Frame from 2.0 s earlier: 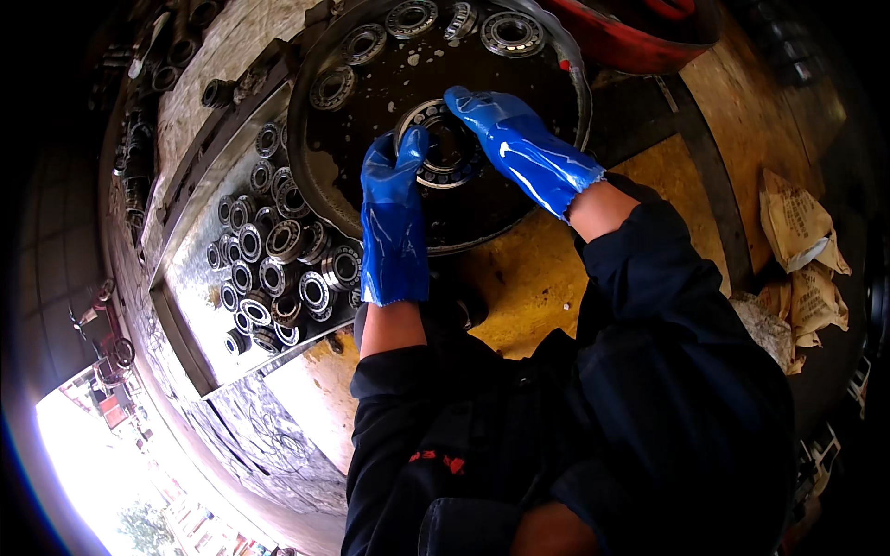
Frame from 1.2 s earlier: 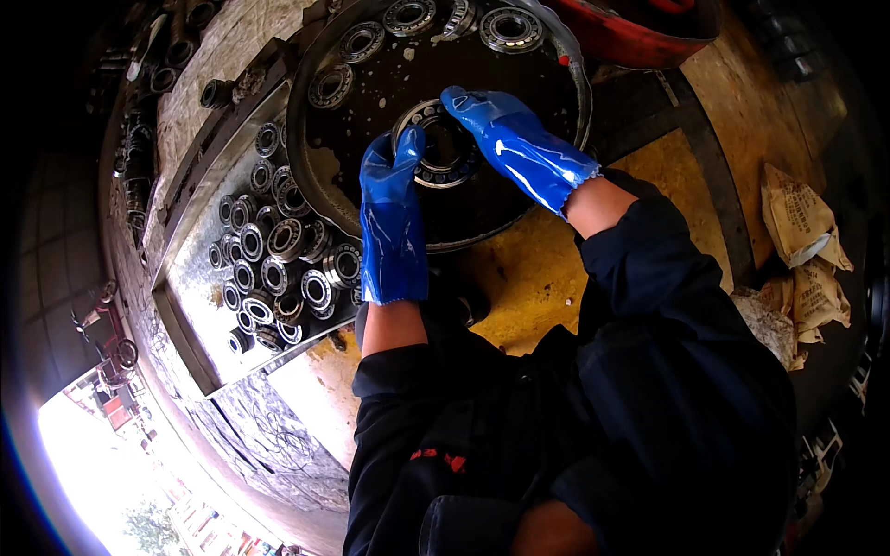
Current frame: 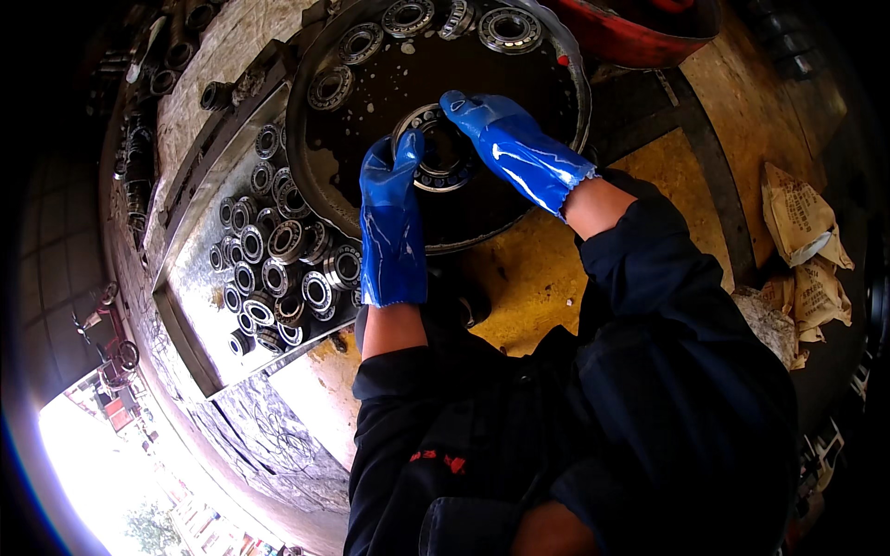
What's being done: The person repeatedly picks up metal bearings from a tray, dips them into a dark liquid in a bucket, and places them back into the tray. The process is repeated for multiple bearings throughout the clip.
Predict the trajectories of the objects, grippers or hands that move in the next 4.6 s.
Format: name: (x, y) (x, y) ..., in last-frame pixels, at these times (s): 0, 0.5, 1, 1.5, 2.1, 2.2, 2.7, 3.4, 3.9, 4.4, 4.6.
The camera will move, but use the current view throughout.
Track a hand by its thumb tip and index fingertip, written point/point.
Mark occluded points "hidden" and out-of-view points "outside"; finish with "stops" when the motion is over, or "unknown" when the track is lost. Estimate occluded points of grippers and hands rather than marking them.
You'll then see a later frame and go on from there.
large steel roller bearing: (437, 147) (436, 148) (437, 148) (437, 148) (436, 149) (436, 150) (435, 151) (437, 150) (438, 152) (454, 145) (467, 143)
left hand: (416, 133)/(409, 132) (420, 137)/(415, 134) (420, 134)/(414, 133) (421, 135)/(414, 132) (420, 137)/(413, 134) (423, 136)/(415, 134) (414, 139)/(406, 137) (417, 137)/(408, 136) (418, 137)/(408, 136) (426, 133)/(423, 133) (430, 140)/(430, 138)

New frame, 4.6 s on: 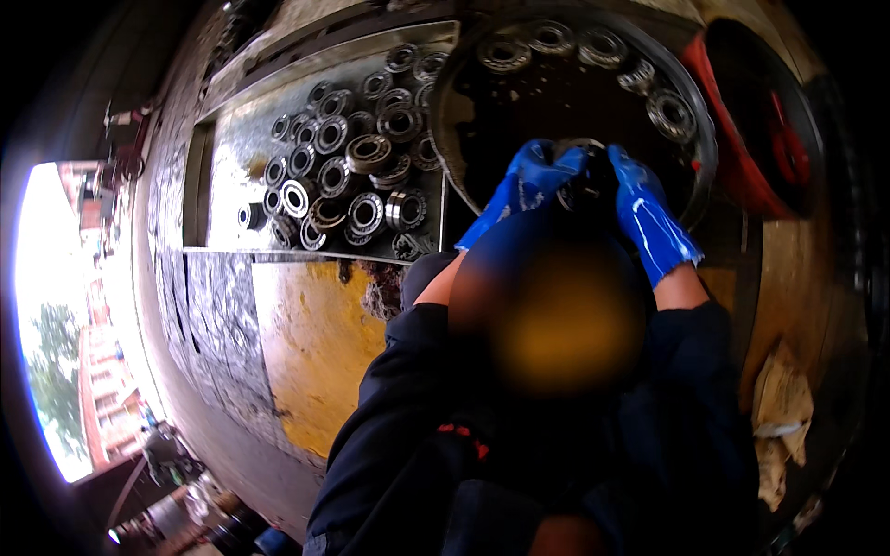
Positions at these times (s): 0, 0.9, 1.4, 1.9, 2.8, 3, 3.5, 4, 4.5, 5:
large steel roller bearing: (583, 174) (400, 130) (410, 118) stops
steel roller bearing: (670, 115) (670, 115) (670, 115) (679, 115) (600, 199) (595, 207) (601, 216) (595, 208) (620, 188) (621, 203)
left hand: (583, 154)/(574, 152) (368, 127)/(377, 135) (492, 101)/(497, 100) (496, 99)/(514, 94) (465, 92)/(492, 77) (461, 91)/(489, 77) (480, 84)/(499, 76) (482, 89)/(501, 77) (492, 76)/(516, 75) (485, 81)/(519, 76)
right hand: (617, 146)/(611, 159) (595, 136)/(577, 145) (607, 170)/(621, 158) (658, 134)/(678, 102) (613, 183)/(595, 170) (602, 204)/(588, 194) (583, 219)/(607, 217) (588, 210)/(603, 204) (615, 222)/(616, 208) (618, 229)/(621, 217)

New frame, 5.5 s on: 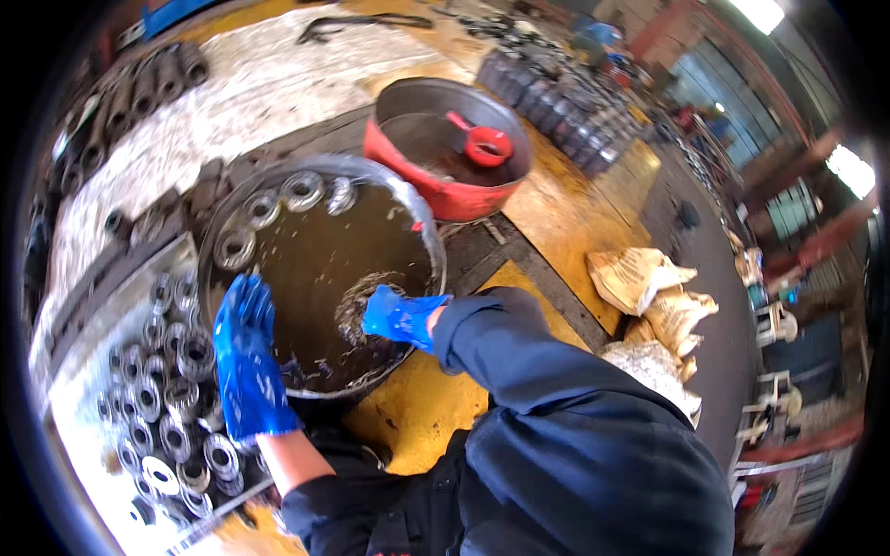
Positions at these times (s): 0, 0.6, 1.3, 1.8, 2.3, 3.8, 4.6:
steel roller bearing: (366, 314) (362, 312) (380, 313) (384, 307) (392, 302) (397, 308) (367, 313)
left hand: (223, 297)/(235, 281) (221, 298)/(233, 283) (208, 289)/(240, 271) (213, 289)/(242, 269) (202, 300)/(232, 275) (217, 289)/(243, 267) (334, 327)/(320, 327)
right hand: (375, 328)/(373, 324) (376, 323)/(376, 317) (383, 326)/(380, 320) (380, 319)/(381, 316) (388, 317)/(390, 303) (387, 323)/(383, 318) (372, 322)/(369, 316)

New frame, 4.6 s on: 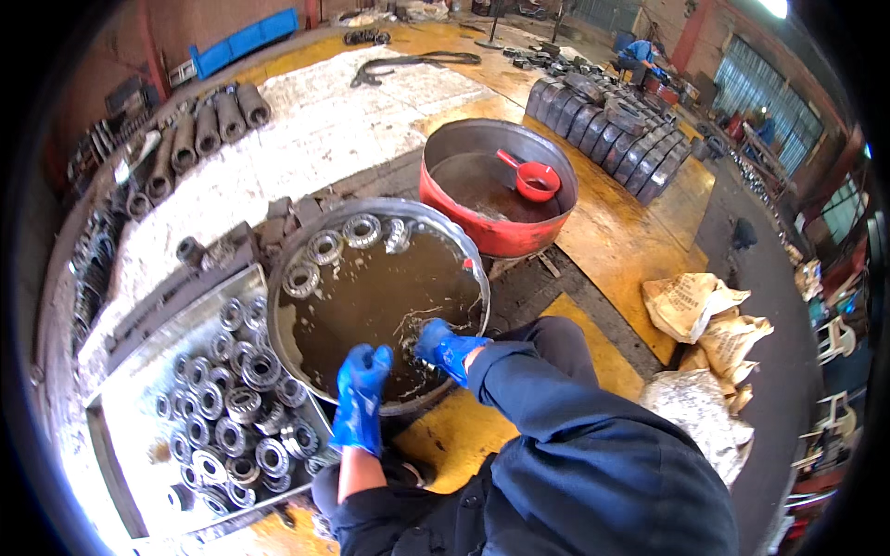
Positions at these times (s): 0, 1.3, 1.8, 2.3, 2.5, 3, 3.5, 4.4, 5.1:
steel roller bearing: (420, 342) (418, 340) (405, 348) (423, 338) (431, 339) (435, 338) (439, 328) (433, 337) (424, 344)
left hand: (386, 353)/(374, 352) (380, 367)/(362, 367) (386, 362)/(368, 362) (388, 363)/(370, 362) (378, 368)/(361, 367) (381, 364)/(365, 363) (385, 360)/(372, 363) (383, 362)/(364, 360) (383, 363)/(364, 361)

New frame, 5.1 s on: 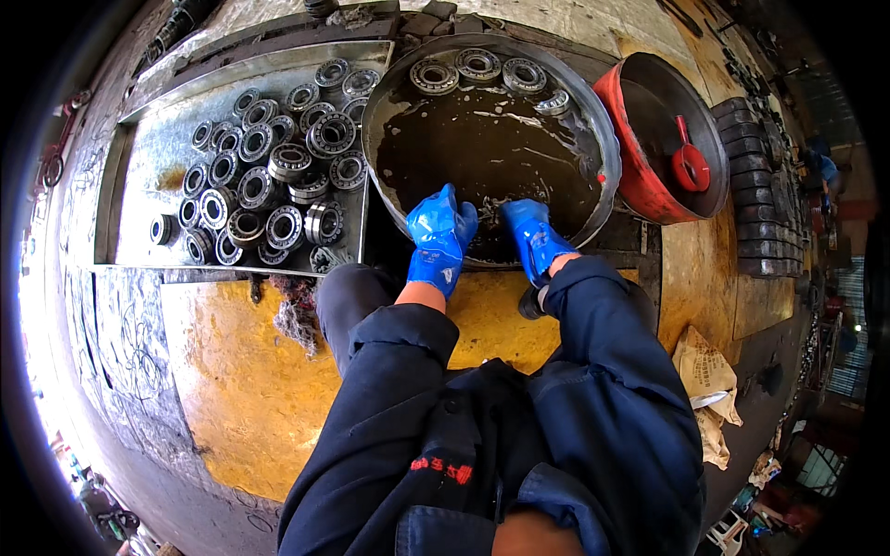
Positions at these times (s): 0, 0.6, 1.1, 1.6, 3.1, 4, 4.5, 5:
steel roller bearing: (512, 215) (504, 215) (506, 209) (494, 208) (499, 203) (511, 211) (515, 210) (522, 204)
left hand: (472, 204)/(454, 189) (471, 205)/(453, 189) (475, 204)/(460, 191) (460, 204)/(445, 190) (453, 204)/(438, 189) (470, 204)/(453, 188) (475, 203)/(460, 190) (476, 199)/(465, 195)
right hand: (508, 221)/(509, 217) (493, 219)/(496, 216) (502, 223)/(503, 216) (496, 226)/(496, 219) (490, 226)/(491, 220) (505, 222)/(509, 218) (511, 227)/(516, 220) (516, 219)/(520, 216)

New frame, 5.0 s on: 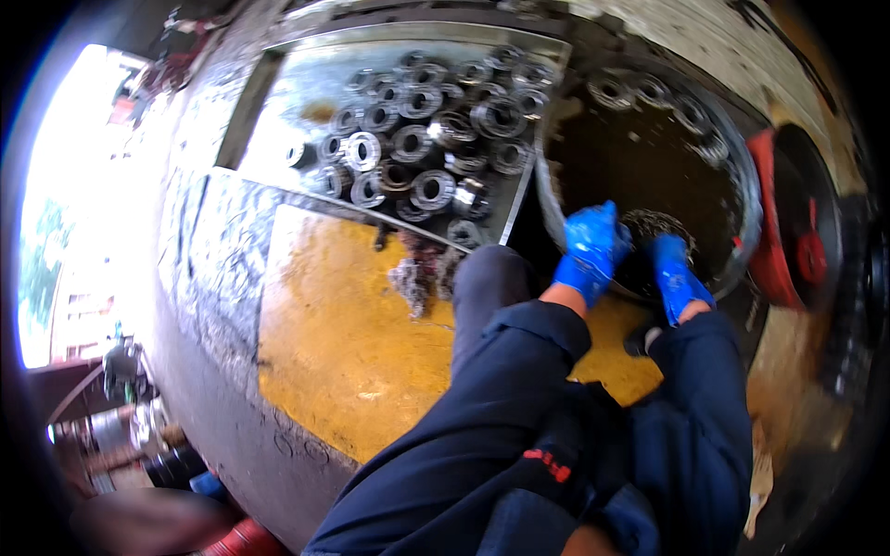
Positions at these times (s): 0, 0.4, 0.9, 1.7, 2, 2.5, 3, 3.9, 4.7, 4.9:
right hand: (650, 256)/(653, 255) (653, 248)/(657, 252) (658, 245)/(655, 244) (657, 244)/(654, 242) (658, 246)/(656, 247) (654, 249)/(652, 247) (656, 250)/(655, 249) (648, 242)/(650, 243) (632, 251)/(635, 249) (628, 253)/(630, 247)

